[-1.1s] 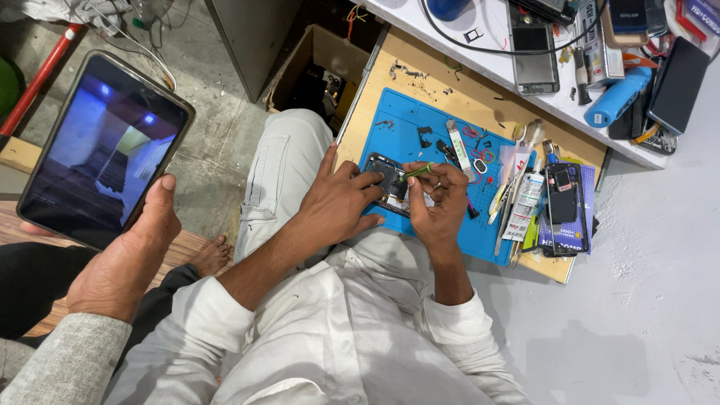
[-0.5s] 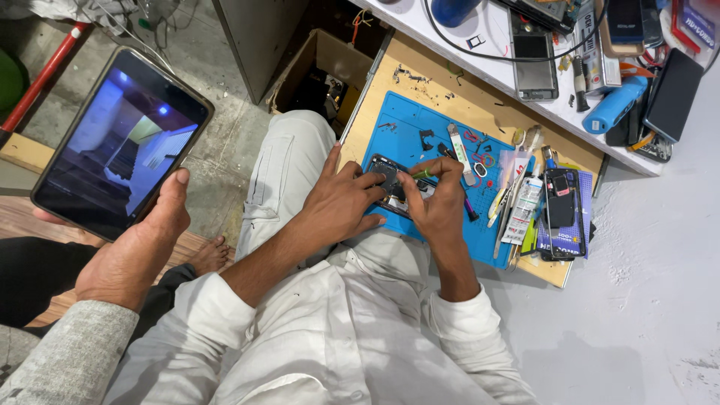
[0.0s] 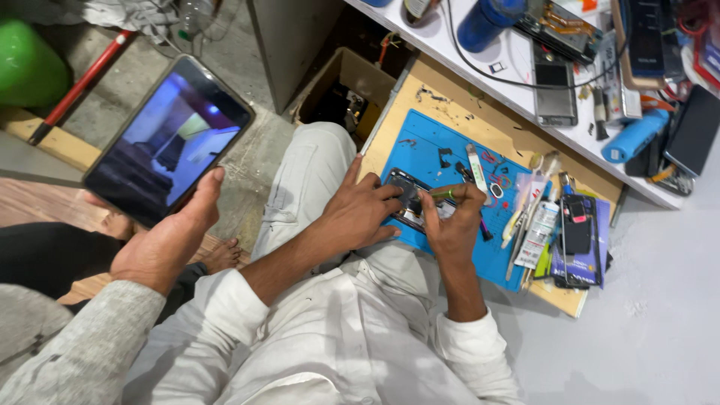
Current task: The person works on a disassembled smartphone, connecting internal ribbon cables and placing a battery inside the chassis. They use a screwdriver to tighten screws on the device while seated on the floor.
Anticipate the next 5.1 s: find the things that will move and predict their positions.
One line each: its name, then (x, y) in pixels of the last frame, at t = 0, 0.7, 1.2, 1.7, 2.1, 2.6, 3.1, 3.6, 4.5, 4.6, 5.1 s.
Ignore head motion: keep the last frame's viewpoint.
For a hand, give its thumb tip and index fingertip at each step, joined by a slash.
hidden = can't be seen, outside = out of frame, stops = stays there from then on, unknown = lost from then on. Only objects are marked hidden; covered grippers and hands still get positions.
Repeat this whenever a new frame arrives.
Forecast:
green precision screwdriver: (442, 192) (437, 187) (468, 178) (448, 157) (428, 152) (413, 149) (450, 149) (443, 193) (413, 194) (410, 192) (399, 191)
left hand: (393, 238)/(396, 211) (398, 236)/(400, 209) (397, 238)/(400, 210) (394, 242)/(398, 215) (395, 243)/(396, 217) (393, 243)/(396, 214) (392, 242)/(395, 213) (385, 236)/(398, 192) (369, 219)/(363, 191) (368, 220)/(362, 199) (371, 223)/(366, 203)
right hand: (426, 194)/(454, 188) (423, 193)/(450, 183) (449, 179)/(485, 176) (444, 161)/(447, 153) (423, 160)/(426, 152) (415, 156)/(423, 152) (447, 157)/(449, 158) (427, 205)/(430, 199) (401, 201)/(405, 195) (399, 200)/(402, 194) (389, 198)/(393, 191)

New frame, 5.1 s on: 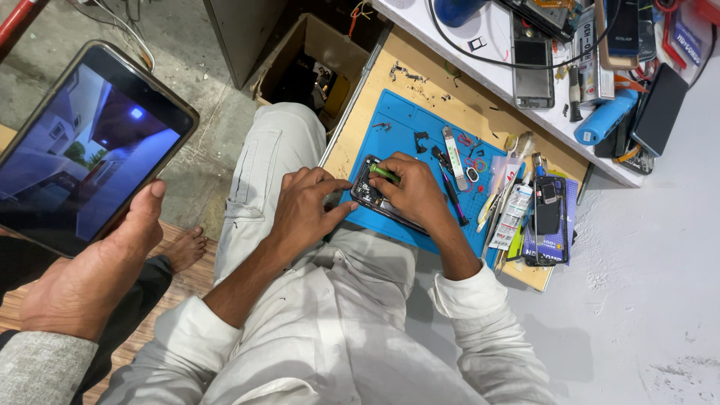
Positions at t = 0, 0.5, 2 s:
left hand: (355, 209)/(348, 188) (345, 208)/(340, 187) (321, 198)/(317, 184)

